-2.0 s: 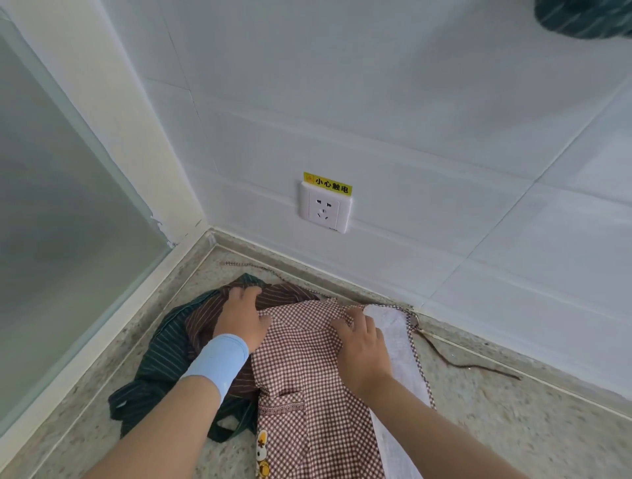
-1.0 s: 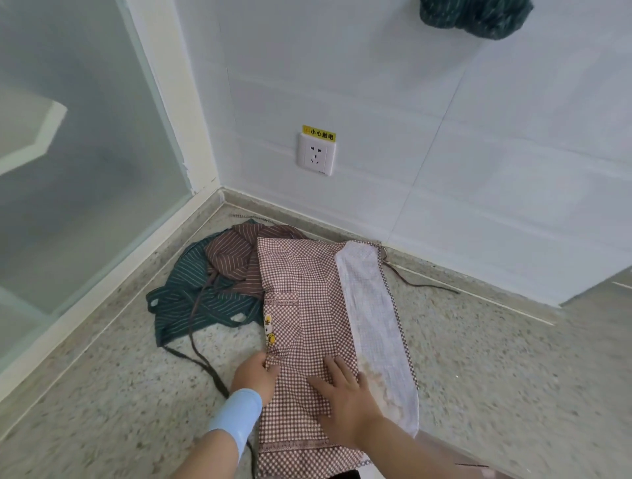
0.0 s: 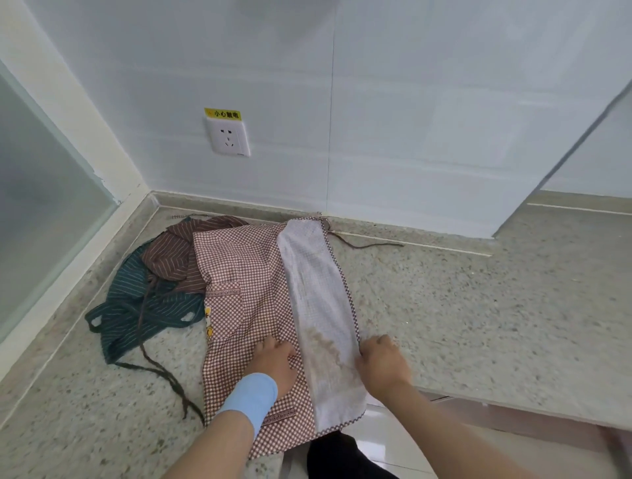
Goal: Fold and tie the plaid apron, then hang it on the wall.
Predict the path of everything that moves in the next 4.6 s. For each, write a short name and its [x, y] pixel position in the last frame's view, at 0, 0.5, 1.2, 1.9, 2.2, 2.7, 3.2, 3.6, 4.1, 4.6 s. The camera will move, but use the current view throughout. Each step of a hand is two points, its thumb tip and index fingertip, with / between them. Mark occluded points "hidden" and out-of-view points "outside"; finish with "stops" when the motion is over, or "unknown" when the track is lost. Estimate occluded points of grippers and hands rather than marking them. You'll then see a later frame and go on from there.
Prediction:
red and white plaid apron: [278, 328] [247, 329] [249, 323] [253, 301] [232, 299] [237, 293] [240, 293] [243, 296] [243, 296] [248, 319]
left hand: [293, 365]/[294, 351] [270, 320]/[268, 331] [266, 289]/[273, 282] [281, 257]/[280, 254] [241, 243]/[244, 246] [201, 227]/[205, 219] [198, 223]/[199, 229] [226, 238]/[224, 226] [226, 265]/[225, 265] [224, 293]/[211, 293]
right hand: [360, 352]/[361, 357] [248, 369]/[253, 369] [302, 274]/[296, 264] [276, 248]/[284, 259] [230, 233]/[221, 235] [266, 238]/[257, 231] [256, 244]/[252, 233] [251, 228]/[256, 229] [255, 269]/[246, 258] [283, 336]/[258, 308]

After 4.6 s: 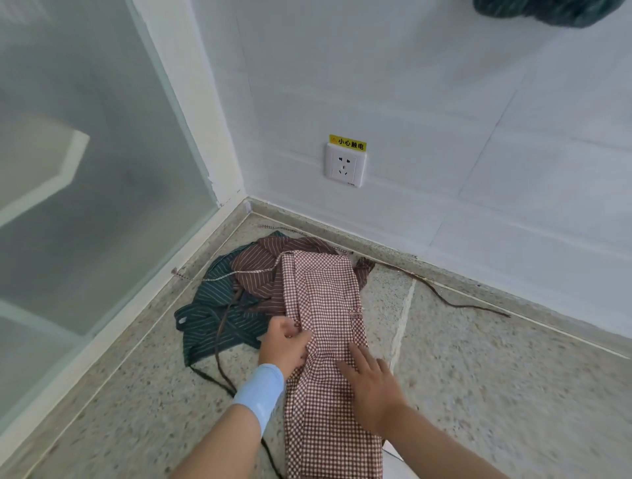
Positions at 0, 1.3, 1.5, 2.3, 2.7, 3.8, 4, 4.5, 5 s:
red and white plaid apron: [328, 363] [327, 381] [330, 394] [341, 339] [335, 330] [353, 371] [348, 368] [344, 364] [339, 355]
left hand: [310, 330]/[297, 326] outside/[323, 430] [325, 469]/[324, 446] [326, 303]/[326, 301] [337, 359]/[334, 326] [329, 362]/[334, 340] [343, 372]/[337, 346] [327, 386]/[325, 354] [328, 392]/[317, 377]
right hand: [360, 391]/[338, 351] [367, 432]/[368, 442] [372, 418]/[373, 427] [368, 291]/[364, 293] [352, 361]/[353, 346] [361, 347]/[362, 335] [364, 350]/[354, 324] [361, 371]/[353, 351] [368, 356]/[376, 364]

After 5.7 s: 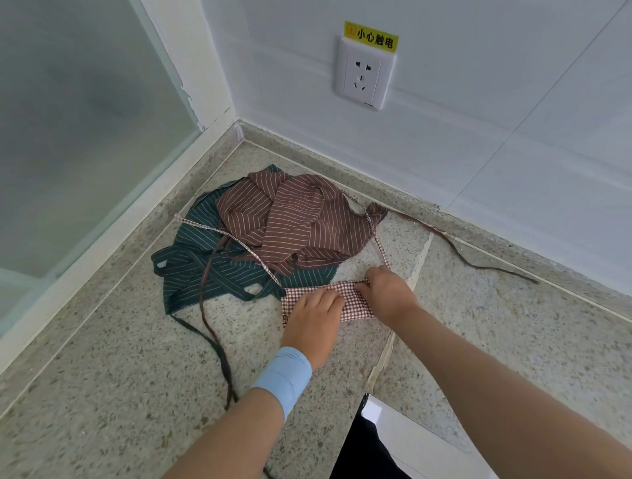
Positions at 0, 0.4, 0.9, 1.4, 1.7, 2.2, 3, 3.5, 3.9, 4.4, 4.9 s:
red and white plaid apron: [341, 301] [336, 301] [330, 295] [338, 291] [338, 290] [335, 326] [363, 298] [378, 301] [366, 227] [327, 230] [389, 286]
left hand: [336, 320]/[342, 301] [329, 332]/[325, 307] [301, 293]/[297, 295] [312, 317]/[326, 291] [336, 308]/[330, 279] [327, 337]/[341, 320] [378, 306]/[353, 237] [398, 233]/[412, 209] [419, 294]/[373, 194] [335, 272]/[350, 206] [405, 243]/[401, 259]
right hand: [358, 281]/[367, 282] [350, 323]/[351, 306] [354, 283]/[360, 279] [365, 292]/[350, 281] [358, 300]/[351, 283] [367, 308]/[359, 310] [403, 262]/[362, 267] [385, 261]/[332, 244] [405, 112]/[347, 182] [404, 216]/[401, 250] [361, 178]/[348, 155]

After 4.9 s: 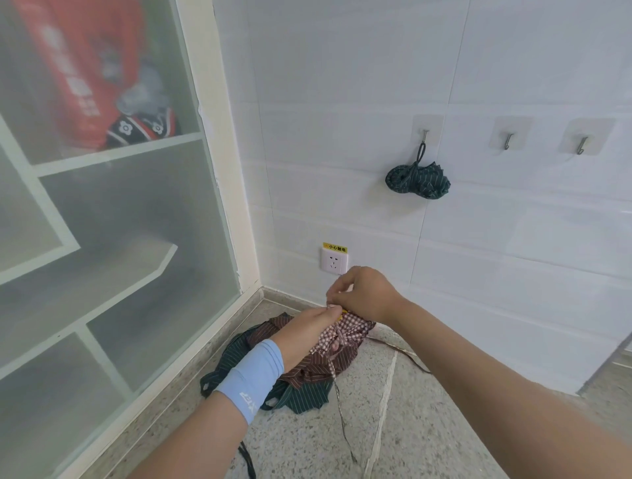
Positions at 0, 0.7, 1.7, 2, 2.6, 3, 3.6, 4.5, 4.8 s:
red and white plaid apron: [344, 332] [330, 344] [323, 375] [330, 370] [329, 394] [329, 417] [340, 420] [341, 437] [340, 425]
left hand: [344, 313]/[348, 325] [330, 325]/[327, 332] [316, 358]/[318, 363] [318, 355]/[324, 357] [320, 380]/[325, 391] [330, 405]/[331, 411] [336, 400]/[338, 415] [334, 414]/[342, 414] [337, 422]/[341, 417]
right hand: [330, 296]/[326, 291] [345, 352]/[349, 359] [339, 379]/[343, 387] [336, 385]/[331, 393] [338, 389]/[332, 382] [334, 416]/[327, 405] [348, 405]/[342, 403] [340, 423]/[344, 430] [347, 424]/[350, 423]

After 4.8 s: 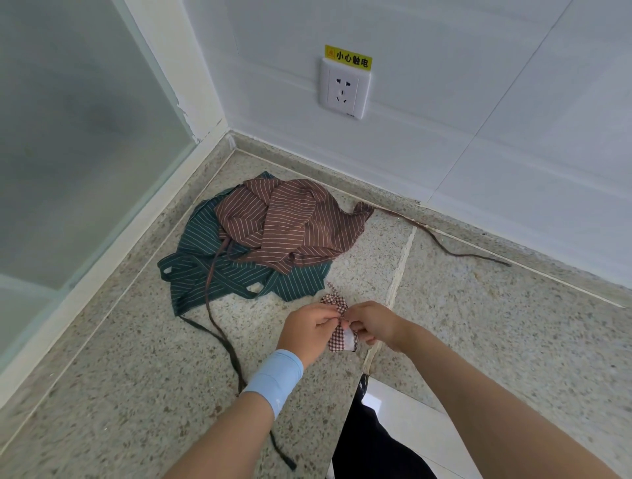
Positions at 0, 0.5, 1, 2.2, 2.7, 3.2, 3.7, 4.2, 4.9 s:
red and white plaid apron: [339, 324] [334, 319] [337, 318] [328, 312] [333, 315] [333, 322] [338, 316] [346, 326] [348, 323]
left hand: [336, 321]/[341, 315] [320, 318]/[315, 333] [324, 307]/[328, 318] [300, 311]/[293, 327] [321, 307]/[322, 319] [338, 301]/[340, 309] [344, 314]/[346, 316] [350, 310]/[344, 321] [341, 318]/[346, 328]
right hand: [347, 321]/[352, 326] [349, 321]/[340, 325] [353, 312]/[347, 314] [344, 309]/[353, 316] [341, 310]/[348, 311] [336, 309]/[338, 308] [337, 307]/[337, 309] [362, 308]/[363, 320] [350, 335]/[355, 327]

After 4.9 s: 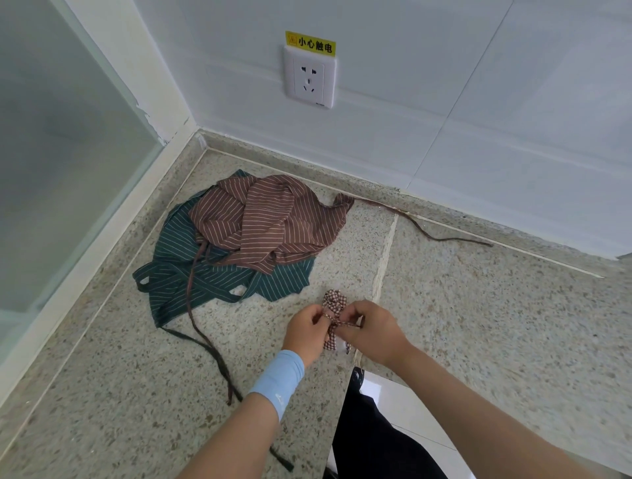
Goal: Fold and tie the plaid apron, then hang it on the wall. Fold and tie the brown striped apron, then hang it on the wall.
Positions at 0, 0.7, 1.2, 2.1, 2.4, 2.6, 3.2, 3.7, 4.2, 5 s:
red and white plaid apron: [335, 318] [329, 320] [334, 316] [338, 303] [360, 277] [410, 265] outside outside outside outside
left hand: [327, 314]/[333, 323] [323, 314]/[329, 323] [314, 310]/[325, 318] [328, 298]/[332, 303] [362, 310]/[356, 275] [431, 294]/[421, 250] unknown
right hand: [337, 330]/[342, 322] [337, 323]/[340, 325] [361, 311]/[363, 314] [340, 310]/[348, 302] [387, 277]/[405, 255] [465, 260]/[436, 220] unknown

